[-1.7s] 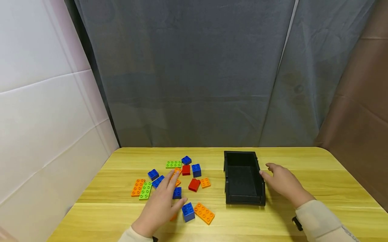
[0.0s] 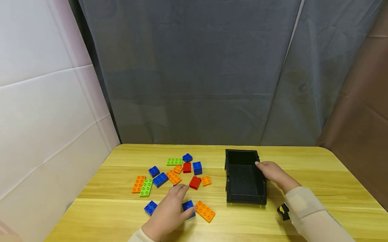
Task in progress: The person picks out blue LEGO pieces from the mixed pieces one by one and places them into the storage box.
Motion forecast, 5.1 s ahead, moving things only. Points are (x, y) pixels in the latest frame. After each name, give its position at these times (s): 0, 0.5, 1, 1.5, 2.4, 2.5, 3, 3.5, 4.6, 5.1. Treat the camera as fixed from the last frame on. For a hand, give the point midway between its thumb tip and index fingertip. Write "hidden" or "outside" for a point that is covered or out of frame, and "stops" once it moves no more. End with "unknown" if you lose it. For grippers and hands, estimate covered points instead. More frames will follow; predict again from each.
tall blue square LEGO brick: (189, 208) (189, 208) (189, 208) (189, 208) (190, 207) (191, 207) (190, 205) (193, 199) (233, 187) (242, 182)
left hand: (185, 195) (185, 198) (185, 201) (184, 205) (183, 207) (183, 207) (183, 205) (187, 201) (226, 186) (234, 182)

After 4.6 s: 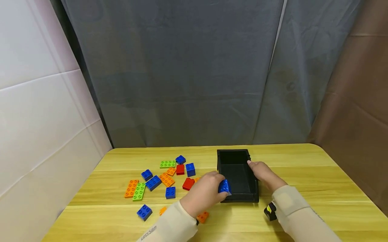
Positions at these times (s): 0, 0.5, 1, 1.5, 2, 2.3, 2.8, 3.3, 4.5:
tall blue square LEGO brick: (224, 188) (233, 182) (239, 180) (243, 180) (243, 180) (245, 180) (248, 181) (250, 183) (250, 185)
left hand: (218, 186) (226, 182) (230, 180) (234, 181) (233, 181) (235, 182) (238, 183) (239, 184) (238, 187)

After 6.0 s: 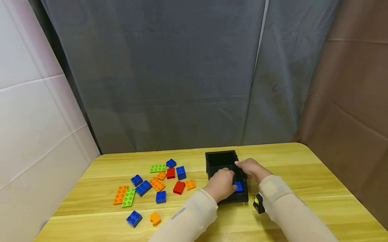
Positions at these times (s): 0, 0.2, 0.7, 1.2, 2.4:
left hand: (226, 182) (225, 180) (222, 176) (214, 171) (175, 174)

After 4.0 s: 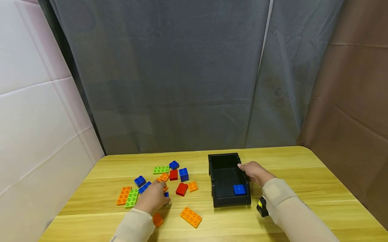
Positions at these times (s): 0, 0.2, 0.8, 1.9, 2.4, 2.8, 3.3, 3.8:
blue square LEGO brick: (166, 196) (166, 196) (166, 196) (166, 197) (166, 197) (166, 196) (167, 191) (174, 187)

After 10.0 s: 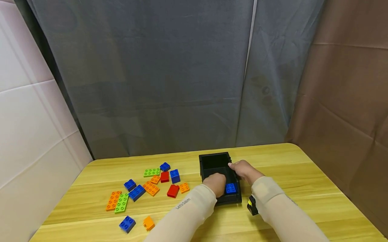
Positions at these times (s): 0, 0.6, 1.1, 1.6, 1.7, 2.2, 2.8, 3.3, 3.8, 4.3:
left hand: (214, 187) (214, 187) (214, 188) (213, 190) (213, 190) (214, 189) (216, 178) (215, 170) (195, 171) (169, 174)

